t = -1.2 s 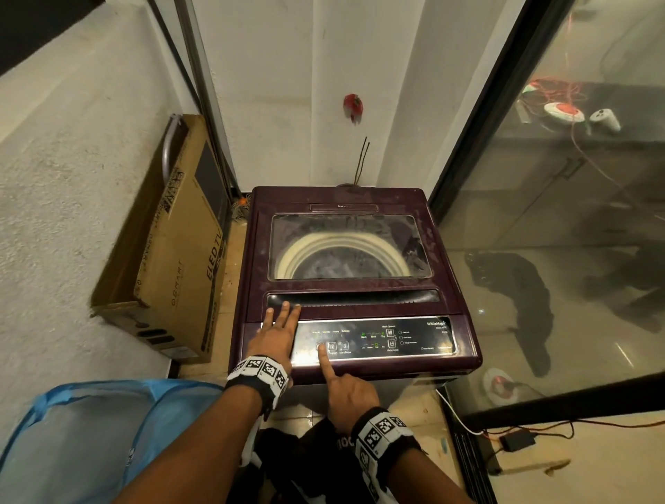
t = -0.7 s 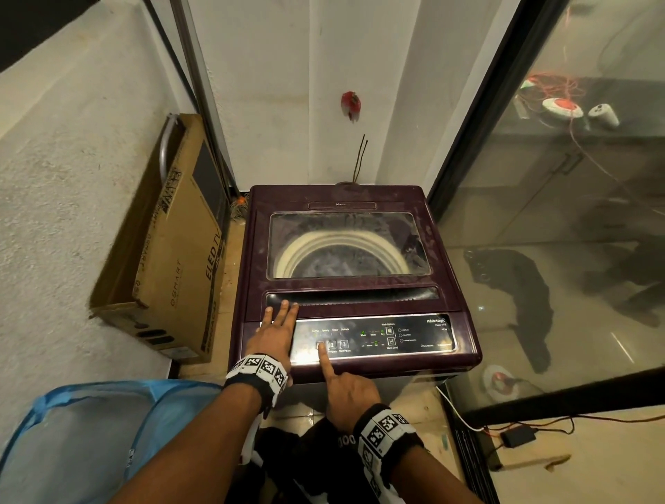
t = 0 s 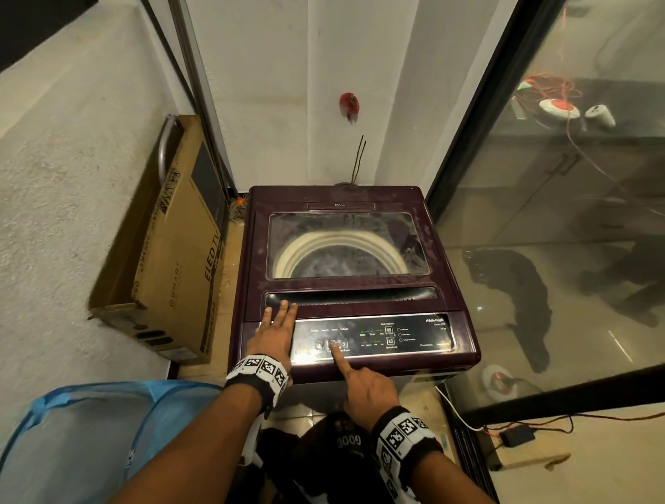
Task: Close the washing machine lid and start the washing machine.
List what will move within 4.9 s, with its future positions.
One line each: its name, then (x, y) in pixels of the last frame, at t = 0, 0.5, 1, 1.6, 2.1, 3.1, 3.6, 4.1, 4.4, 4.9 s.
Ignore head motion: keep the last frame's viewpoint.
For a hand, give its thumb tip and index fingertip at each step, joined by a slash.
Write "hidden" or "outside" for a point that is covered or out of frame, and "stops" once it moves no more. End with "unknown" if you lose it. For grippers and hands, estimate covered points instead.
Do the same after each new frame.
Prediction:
right hand: (348, 391)/(336, 338) (349, 399)/(337, 341) (350, 399)/(338, 341) (351, 396)/(338, 341) (342, 396)/(334, 340) (364, 390)/(350, 336) (367, 385)/(348, 334) (361, 396)/(350, 339) (361, 385)/(350, 342) (378, 372)/(370, 331)

